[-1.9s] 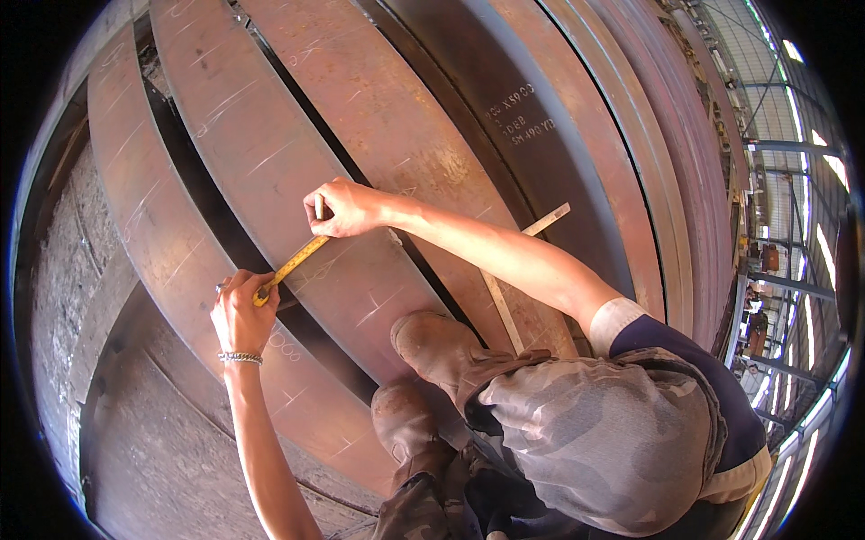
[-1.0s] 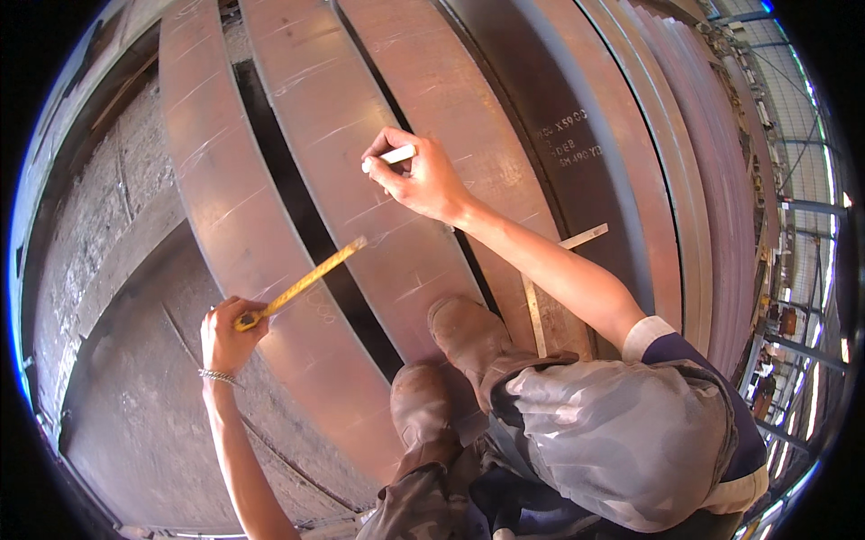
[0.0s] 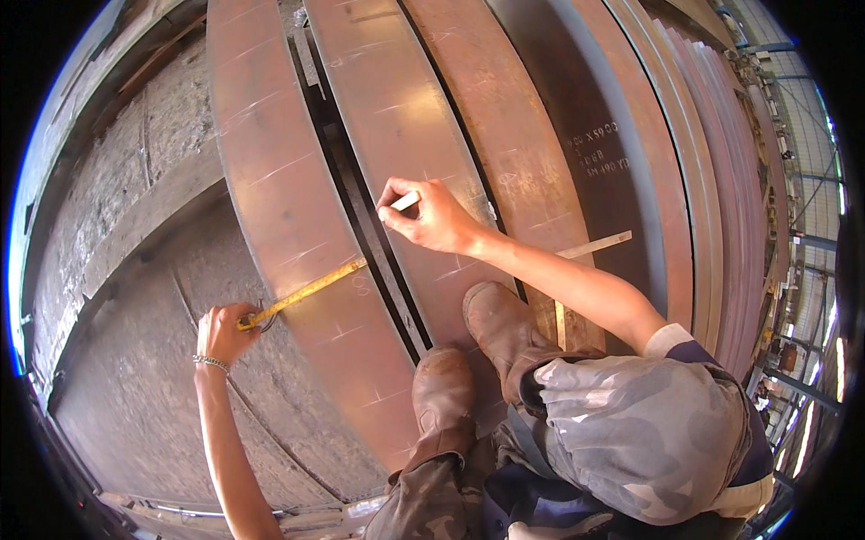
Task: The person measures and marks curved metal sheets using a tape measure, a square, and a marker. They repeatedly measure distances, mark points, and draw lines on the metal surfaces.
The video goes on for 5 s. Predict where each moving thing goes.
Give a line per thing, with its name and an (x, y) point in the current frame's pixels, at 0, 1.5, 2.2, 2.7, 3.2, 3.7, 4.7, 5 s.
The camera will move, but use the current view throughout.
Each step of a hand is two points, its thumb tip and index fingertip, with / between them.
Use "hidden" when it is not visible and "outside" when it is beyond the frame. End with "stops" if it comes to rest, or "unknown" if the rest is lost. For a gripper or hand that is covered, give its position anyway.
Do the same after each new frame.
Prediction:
white chalk marker: (401, 204) (366, 246) (344, 237) (331, 231) (304, 246) (287, 274) (285, 228) (315, 184)
right hand: (383, 215)/(388, 212) (362, 254)/(373, 253) (340, 256)/(351, 256) (328, 245)/(331, 235) (294, 261)/(304, 262) (281, 289)/(291, 289) (274, 235)/(280, 234) (296, 191)/(305, 196)

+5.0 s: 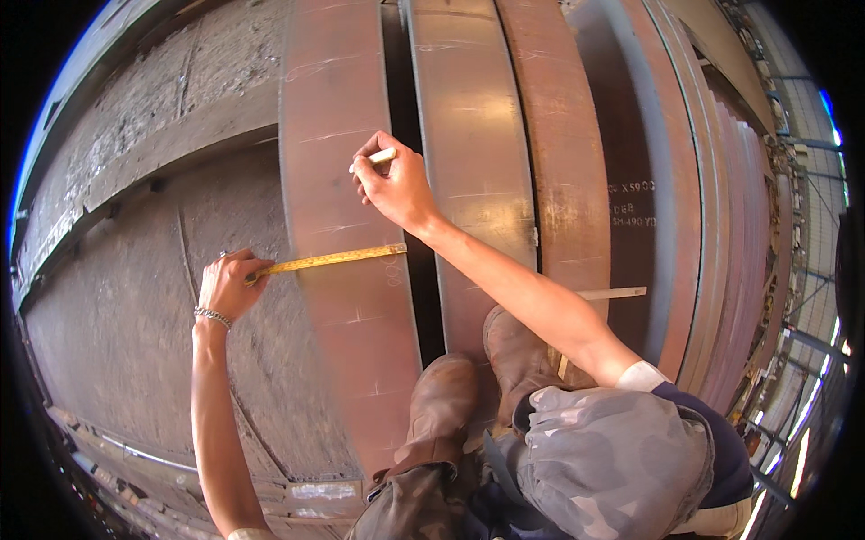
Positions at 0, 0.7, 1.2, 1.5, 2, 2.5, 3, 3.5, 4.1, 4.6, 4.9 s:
yellow tape measure: (277, 269) (272, 250) (271, 249) (269, 249) (270, 249) (271, 248) (315, 274) (417, 254) (468, 254) (402, 241) (332, 228)
white chalk marker: (374, 159) (383, 162) (353, 195) (349, 204) (342, 210) (383, 174) (536, 149) (608, 204) (622, 228) (619, 236) (618, 218)
left hand: (263, 274)/(268, 265) (260, 256)/(264, 245) (257, 256)/(263, 244) (257, 256)/(262, 245) (258, 256)/(263, 244) (257, 255)/(262, 244) (301, 287)/(306, 269) (404, 264)/(406, 249) (462, 260)/(460, 249) (406, 249)/(399, 237) (330, 239)/(318, 234)
right hand: (354, 160)/(361, 169) (363, 165)/(369, 172) (340, 206)/(349, 213) (337, 220)/(348, 224) (333, 224)/(343, 221) (365, 174)/(374, 174) (519, 139)/(519, 146) (602, 193)/(598, 198) (618, 217)/(613, 220) (625, 217)/(608, 231) (626, 197)/(607, 211)

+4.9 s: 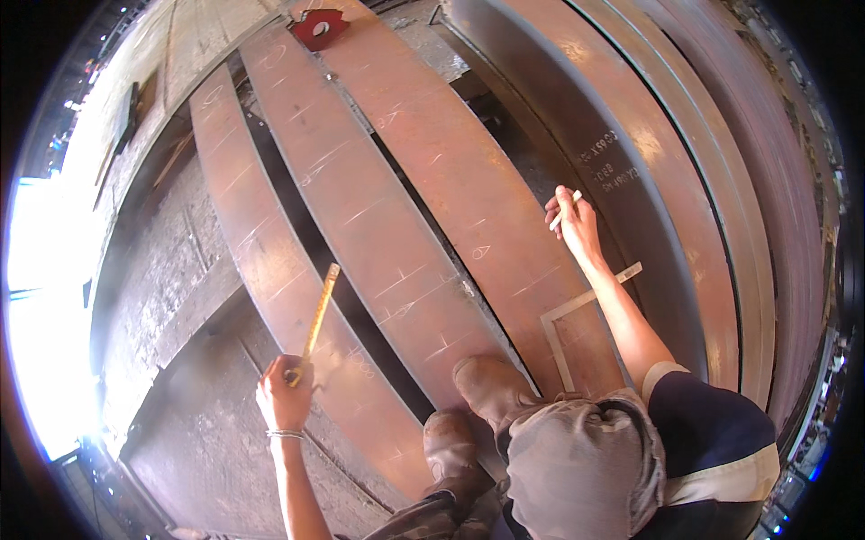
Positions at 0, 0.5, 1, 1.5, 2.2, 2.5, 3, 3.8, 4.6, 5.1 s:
yellow tape measure: (304, 356) (243, 345) (276, 313) (272, 311) (275, 308) (273, 309) (274, 310) (274, 308) (274, 306) (332, 242)
white chalk marker: (565, 211) (579, 89) (505, 103) (401, 142) (288, 240) (289, 268) (295, 273) (293, 273) (306, 202) (430, 141)
left hand: (306, 365)/(297, 364) (249, 352)/(240, 346) (273, 321)/(268, 316) (269, 319)/(262, 313) (267, 317)/(269, 313) (267, 316)/(269, 313) (266, 317)/(269, 314) (267, 316)/(269, 313) (266, 313)/(266, 310) (323, 250)/(324, 246)
right hand: (560, 186)/(551, 209) (578, 64)/(558, 94) (470, 82)/(495, 122) (368, 144)/(414, 159) (273, 247)/(285, 251) (282, 276)/(288, 278) (289, 287)/(296, 284) (289, 287)/(295, 284) (294, 205)/(300, 199) (409, 143)/(414, 144)

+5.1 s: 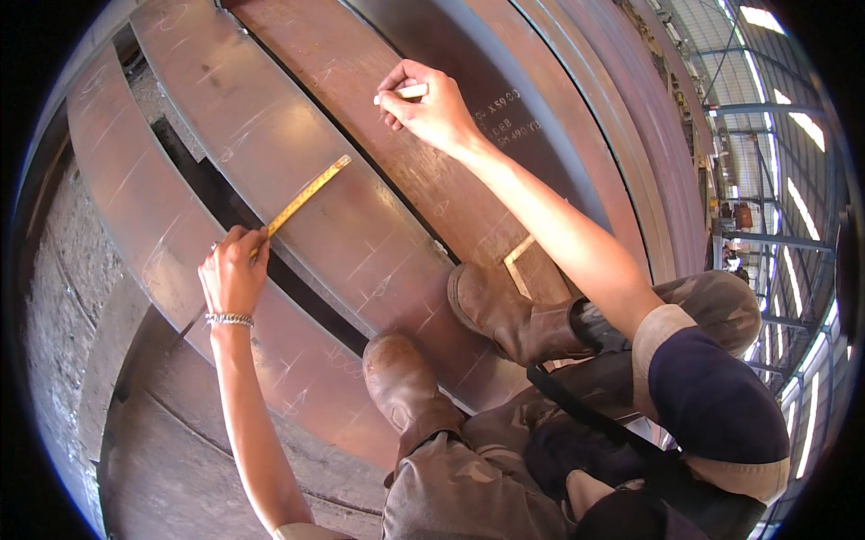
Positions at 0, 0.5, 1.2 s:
white chalk marker: (403, 93) (411, 106) (401, 118)
left hand: (260, 244)/(258, 239) (266, 228)/(265, 226) (270, 227)/(268, 225)
right hand: (378, 95)/(382, 97) (387, 113)/(389, 120) (377, 127)/(377, 133)

